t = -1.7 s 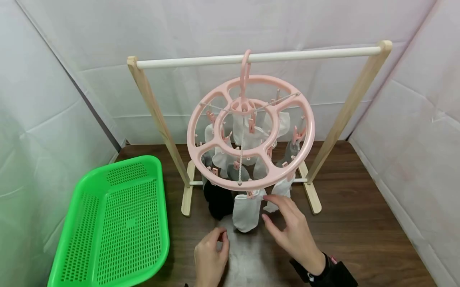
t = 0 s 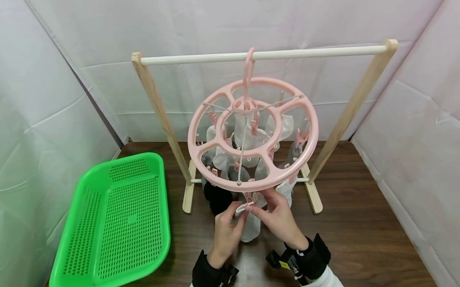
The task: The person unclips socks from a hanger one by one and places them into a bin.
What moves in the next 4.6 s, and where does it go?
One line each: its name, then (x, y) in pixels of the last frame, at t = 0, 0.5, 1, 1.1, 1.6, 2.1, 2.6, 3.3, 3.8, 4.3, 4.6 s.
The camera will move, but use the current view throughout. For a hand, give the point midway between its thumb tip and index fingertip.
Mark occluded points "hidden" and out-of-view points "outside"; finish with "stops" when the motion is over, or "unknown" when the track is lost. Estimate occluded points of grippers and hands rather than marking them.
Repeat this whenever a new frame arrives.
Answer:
white sock: (249, 222) (248, 223) (245, 226) (244, 228) (240, 229) (228, 229) (203, 219) (159, 211) (130, 205) (128, 203) (125, 204)
left hand: (250, 205) (248, 206) (244, 210) (243, 211) (239, 219) (225, 220) (200, 210) (152, 199) (123, 197) (122, 191) (119, 192)

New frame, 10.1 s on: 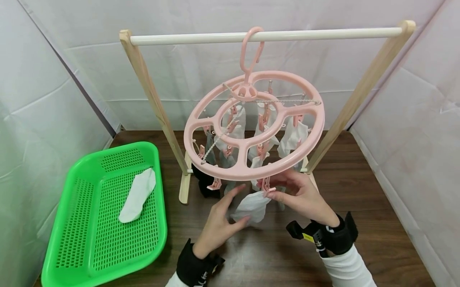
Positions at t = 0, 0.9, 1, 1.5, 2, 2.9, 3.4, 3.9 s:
white sock: (252, 206) (252, 210) (251, 210) (248, 211) (242, 223) (161, 212) (125, 211) (126, 210)
left hand: (249, 199) (254, 201) (253, 201) (250, 202) (240, 206) (160, 199) (124, 199) (125, 195)

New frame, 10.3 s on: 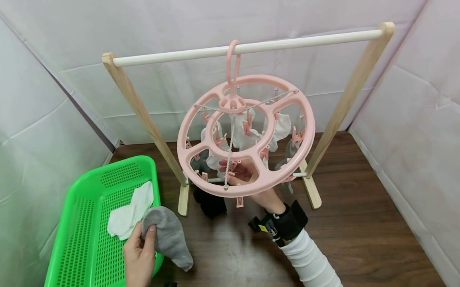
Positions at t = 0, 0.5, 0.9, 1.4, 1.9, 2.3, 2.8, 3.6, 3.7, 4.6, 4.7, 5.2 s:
gray sock: (167, 235) (151, 233) (131, 230) (114, 217) (124, 229) (135, 232) stops
white sock: hidden hidden hidden (257, 166) (257, 166) (257, 166) (257, 166) (257, 166) (257, 166) (257, 166) (257, 166) (246, 181)
left hand: (160, 218) (142, 220) (123, 216) (108, 205) (107, 203) (115, 201) (138, 207) (187, 214) (193, 215) (230, 215) (231, 214) (234, 195)

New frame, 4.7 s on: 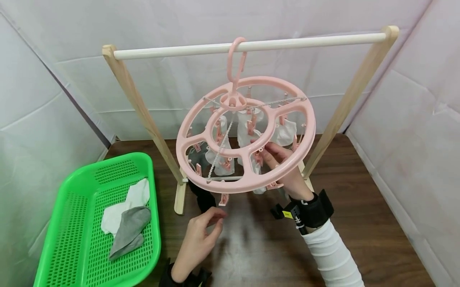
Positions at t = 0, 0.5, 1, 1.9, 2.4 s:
white sock: (258, 171) (247, 182) (240, 192) (229, 216) (201, 218)
left hand: (228, 215) (232, 195) (241, 186) (224, 198) (198, 203)
right hand: (260, 146) (251, 151) (245, 157) (248, 158) (250, 158)

